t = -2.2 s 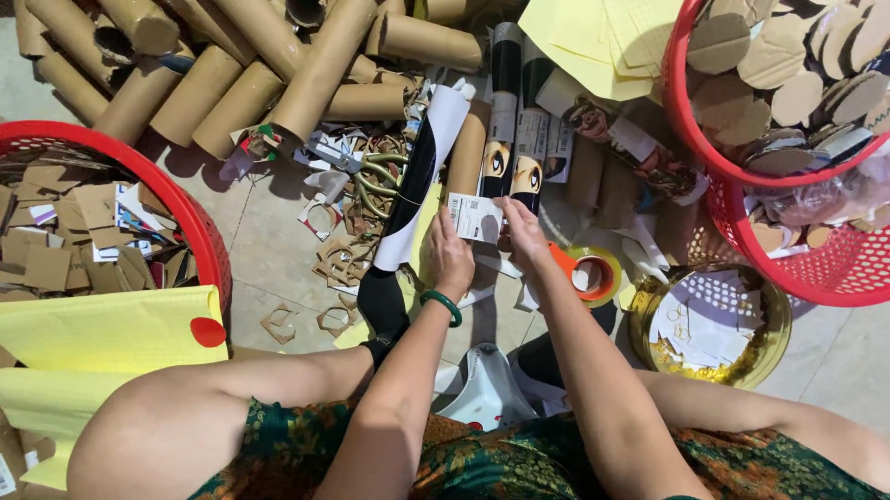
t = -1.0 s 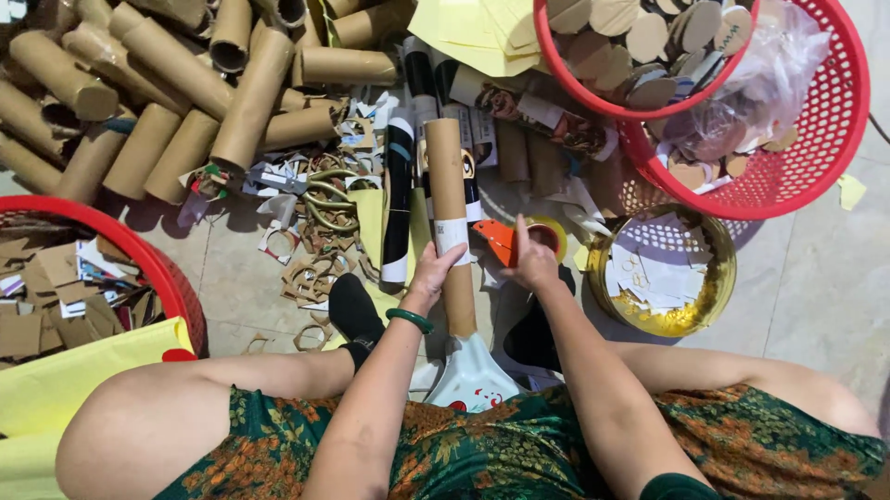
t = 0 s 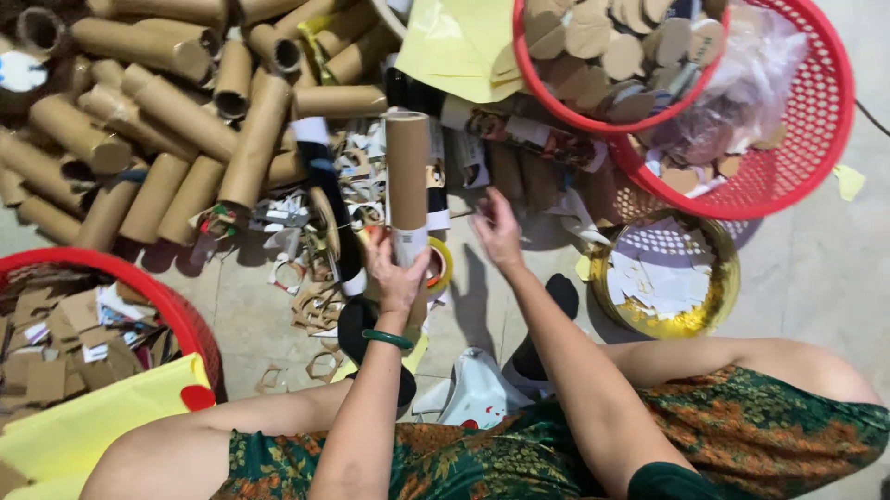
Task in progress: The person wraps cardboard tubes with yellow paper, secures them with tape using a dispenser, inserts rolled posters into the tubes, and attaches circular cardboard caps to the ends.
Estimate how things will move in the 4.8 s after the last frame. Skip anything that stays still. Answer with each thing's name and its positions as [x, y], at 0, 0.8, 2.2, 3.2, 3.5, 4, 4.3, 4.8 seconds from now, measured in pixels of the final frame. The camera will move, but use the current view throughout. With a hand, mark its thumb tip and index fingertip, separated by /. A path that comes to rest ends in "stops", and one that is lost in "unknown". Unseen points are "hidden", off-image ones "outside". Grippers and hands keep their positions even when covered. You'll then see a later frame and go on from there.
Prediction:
long cardboard tube with white label: [409, 215] [615, 248] [216, 114] [152, 58] [121, 56] [105, 121] [186, 193] [223, 203]
round gold tin of paper slips: [663, 275] [658, 270] [318, 49] [269, 6] stops
left hand: [426, 251]/[392, 235] [585, 292]/[570, 257] [290, 140]/[275, 147] [261, 110]/[250, 118] [249, 108]/[245, 117] [227, 156]/[229, 160] [260, 204]/[292, 194] [308, 207]/[287, 208]
right hand: [472, 218]/[491, 188] [603, 287]/[587, 260] [361, 136]/[348, 136] [273, 77]/[267, 84] [232, 58]/[229, 70] [209, 98]/[204, 107] [242, 167]/[240, 150] [286, 193]/[276, 178]

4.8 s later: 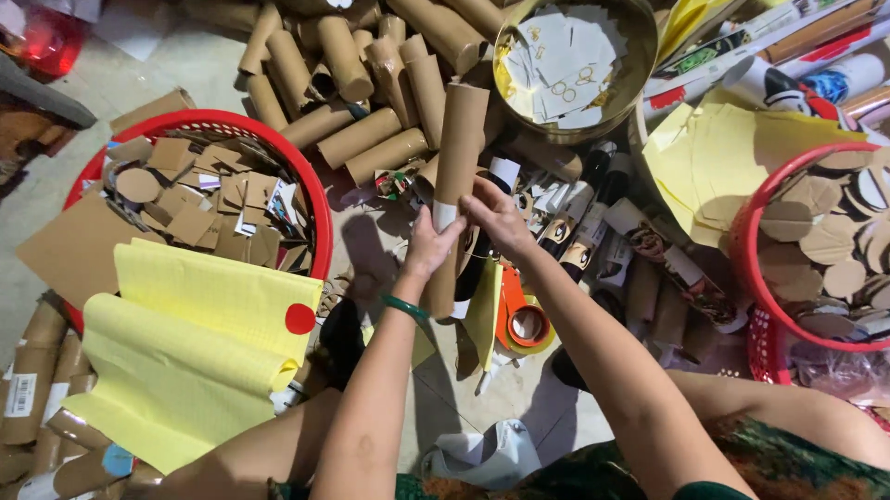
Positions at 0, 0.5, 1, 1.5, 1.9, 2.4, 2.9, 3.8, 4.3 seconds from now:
long cardboard tube with white label: [452, 197] [453, 194] [467, 138] stops
rolled black and white poster: [487, 201] [480, 228] [448, 212] [401, 188] [335, 101] [447, 134] [445, 131] [447, 166] [453, 163]
small white paper slip: hidden hidden hidden hidden hidden hidden [529, 54] [482, 175] [488, 155]
left hand: [463, 220]/[439, 206] [443, 219]/[413, 192] [460, 209]/[467, 208] [395, 163]/[419, 175] [319, 79]/[341, 88] [457, 128]/[462, 138] [455, 124]/[460, 131] [460, 171]/[457, 149] [460, 155]/[461, 139]
right hand: [464, 202]/[459, 182] [479, 215]/[513, 190] [472, 215]/[489, 184] [460, 252]/[466, 244] [536, 123]/[549, 119] [540, 60]/[540, 56] [537, 58]/[538, 56] [485, 195]/[507, 194] [509, 155]/[515, 161]

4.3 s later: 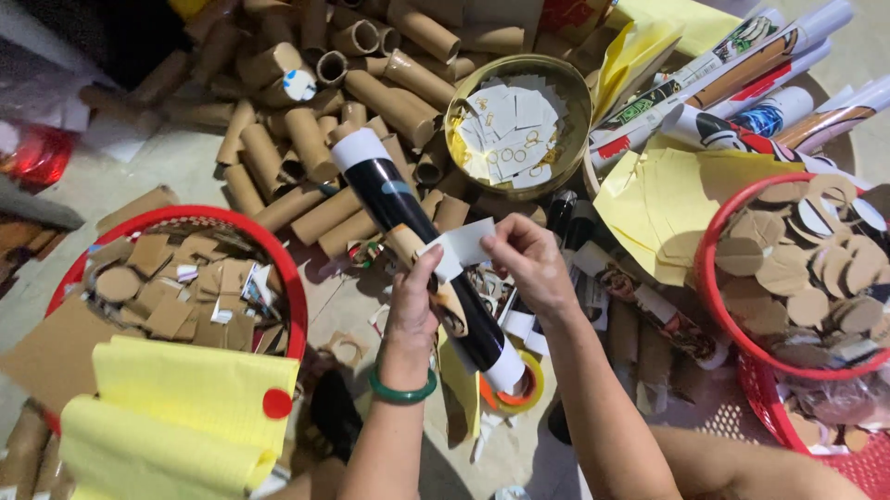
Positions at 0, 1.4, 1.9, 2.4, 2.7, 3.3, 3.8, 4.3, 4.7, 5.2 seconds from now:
rolled black and white poster: [428, 260] [400, 252] [364, 255] [389, 217] [369, 224] [510, 407] [467, 365] [457, 325] [505, 302] [573, 245]
small white paper slip: [463, 247] [381, 231] [363, 239] [437, 259] hidden hidden hidden hidden hidden hidden
left hand: [436, 250]/[436, 232] [361, 222]/[388, 222] [324, 238]/[370, 229] [423, 253]/[421, 233] [429, 286]/[409, 245] [442, 433]/[462, 357] [427, 392]/[457, 335] [430, 365]/[460, 291] [492, 351]/[482, 272] [555, 293]/[540, 229]
right hand: [483, 247]/[490, 252] [529, 295]/[517, 304] [470, 397]/[463, 364] [488, 356]/[483, 342] [557, 324]/[537, 307] [713, 494]/[640, 453] [621, 370]/[619, 357] [610, 283]/[582, 292] [605, 263]/[595, 256] [659, 189]/[662, 186]

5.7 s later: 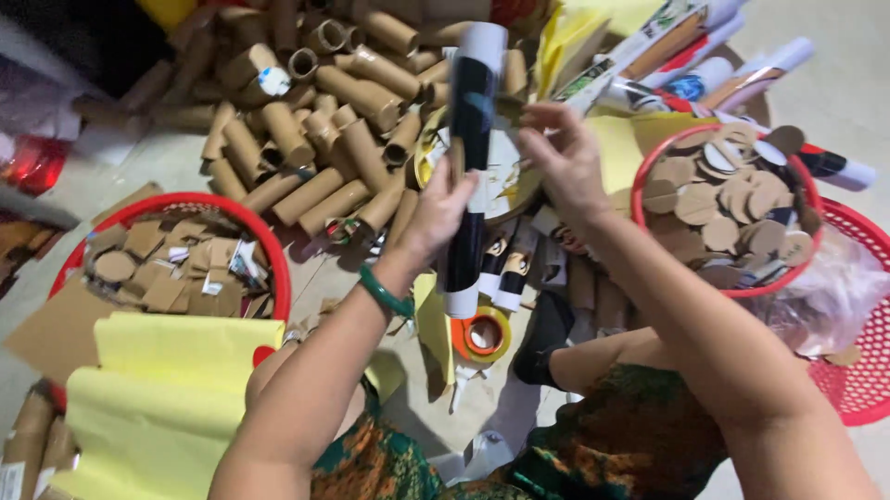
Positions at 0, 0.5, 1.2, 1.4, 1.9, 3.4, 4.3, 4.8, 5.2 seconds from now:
rolled black and white poster: [469, 169] [473, 159] [481, 114] [485, 112] [482, 110] [390, 110] [472, 354] [445, 346] [418, 353]
small white paper slip: hidden [480, 168] [490, 129] [493, 131] [493, 127] [374, 145] hidden hidden hidden
yellow wrapping paper sheet: hidden hidden [562, 32] [562, 32] [544, 13] [503, 197] [461, 292] [437, 297] [431, 294]
left hand: [479, 173]/[471, 150] [477, 147]/[480, 137] [489, 114]/[488, 103] [492, 119]/[488, 110] [490, 114]/[487, 105] [381, 116]/[404, 72] [462, 366]/[487, 325] [472, 399]/[485, 315] [439, 366]/[462, 311]
right hand: [525, 136]/[533, 108] [494, 159]/[496, 137] [546, 77]/[553, 63] [523, 77]/[536, 53] [537, 70]/[553, 44] [597, 87]/[576, 44] [524, 222]/[536, 212] [533, 349]/[515, 290] [552, 353]/[533, 333]

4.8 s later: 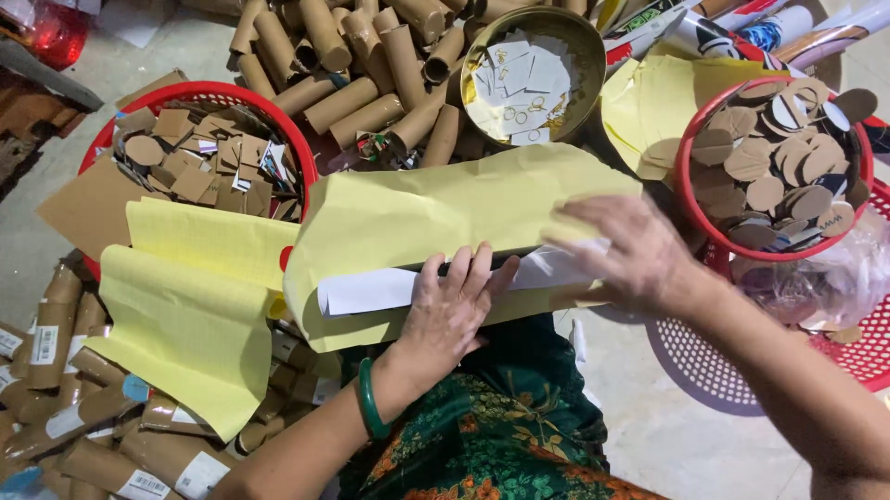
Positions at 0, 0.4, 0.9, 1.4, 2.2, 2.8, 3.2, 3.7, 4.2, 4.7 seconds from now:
rolled black and white poster: [466, 281] [437, 285] [470, 283] [471, 281] [474, 279] [502, 276] [495, 274] [476, 282] [475, 243] [480, 148]
yellow wrapping paper sheet: [466, 229] [459, 227] [468, 258] [475, 270] [479, 268] [502, 268] [491, 263] [471, 267] [473, 243] [480, 148]
left hand: [485, 336]/[511, 254] [457, 299]/[489, 246] [456, 321]/[477, 271] [463, 313]/[475, 264] [462, 303]/[470, 262] [413, 254]/[398, 196] [321, 225]/[315, 223] [401, 329]/[374, 274] [439, 241]/[442, 223] [437, 184]/[437, 140]
right hand: [554, 293]/[546, 230] [570, 302]/[554, 280] [648, 270]/[650, 250] [520, 314]/[501, 267] [598, 227]/[596, 224] [534, 309]/[508, 273] [494, 310]/[471, 256] [531, 297]/[506, 253] [518, 280]/[496, 223] [566, 134]/[568, 112]

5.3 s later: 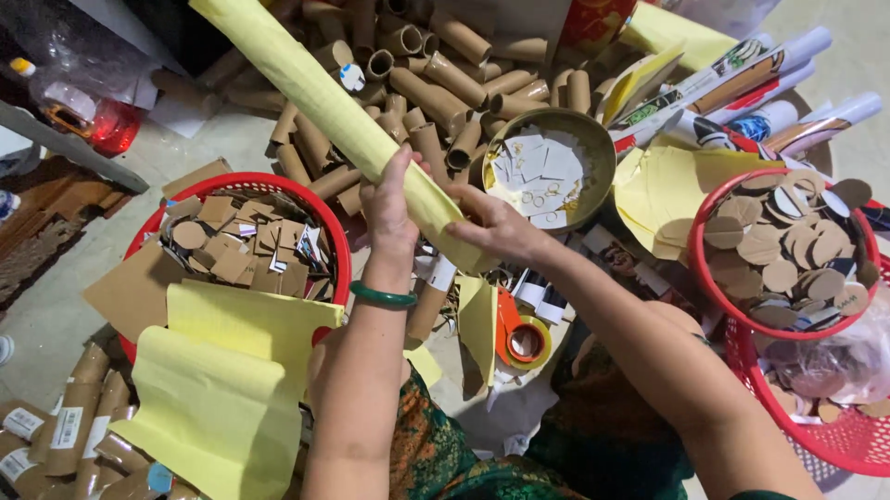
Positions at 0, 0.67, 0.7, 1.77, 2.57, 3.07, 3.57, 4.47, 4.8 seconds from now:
long cardboard tube with white label: [432, 294] [432, 294] [432, 294] [432, 294] [448, 266] [458, 304] [460, 333] [443, 330] [451, 339]
rolled black and white poster: [348, 125] [366, 169] [366, 172] [326, 124] [329, 142] [409, 191] [403, 218] hidden hidden
yellow wrapping paper sheet: [348, 125] [366, 169] [366, 172] [326, 124] [329, 142] [409, 191] [403, 218] [434, 309] hidden
left hand: [407, 151]/[405, 153] [349, 148]/[373, 156] [349, 149]/[372, 156] [356, 126]/[362, 121] [365, 135]/[357, 135] [468, 248]/[454, 235] [472, 294]/[462, 287] [457, 331]/[421, 287] [458, 339]/[449, 297]
right hand: [449, 233]/[442, 190] [462, 216]/[466, 142] [458, 220]/[462, 147] [454, 207]/[437, 192] [468, 224]/[480, 218] [447, 324]/[471, 255] [449, 338]/[466, 274] [450, 372]/[428, 318] [459, 327]/[460, 318]

